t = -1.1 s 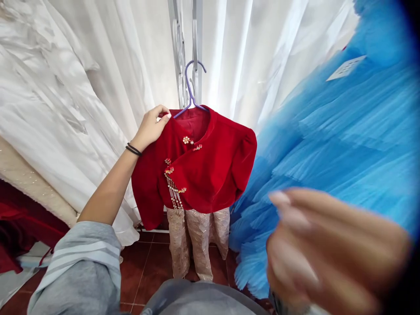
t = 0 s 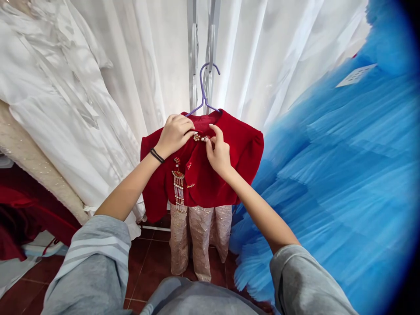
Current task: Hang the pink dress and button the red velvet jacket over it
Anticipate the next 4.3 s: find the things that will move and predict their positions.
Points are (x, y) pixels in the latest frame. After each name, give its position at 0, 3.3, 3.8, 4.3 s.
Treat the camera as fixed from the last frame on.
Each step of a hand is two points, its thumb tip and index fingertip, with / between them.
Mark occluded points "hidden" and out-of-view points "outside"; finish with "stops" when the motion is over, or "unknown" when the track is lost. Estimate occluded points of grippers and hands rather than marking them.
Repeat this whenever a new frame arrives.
pink brocade dress: (200, 232) (203, 196) (202, 204) (198, 202)
left hand: (194, 130)/(195, 131) (179, 210)/(180, 210) (178, 215)/(179, 212) (149, 151)/(141, 135)

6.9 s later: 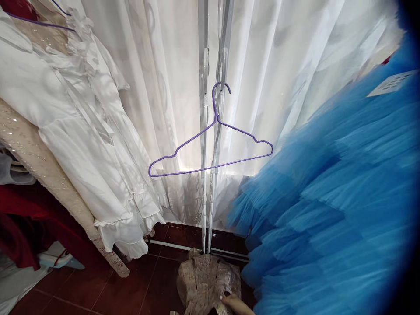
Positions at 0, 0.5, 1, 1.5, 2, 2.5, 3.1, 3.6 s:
pink brocade dress: hidden hidden (202, 272) (196, 232) (208, 218) (224, 219) (231, 222) (225, 224)
purple wire hanger: (215, 136) (215, 136) (215, 136) (215, 136) (211, 132) (209, 129) (213, 130) (209, 130)

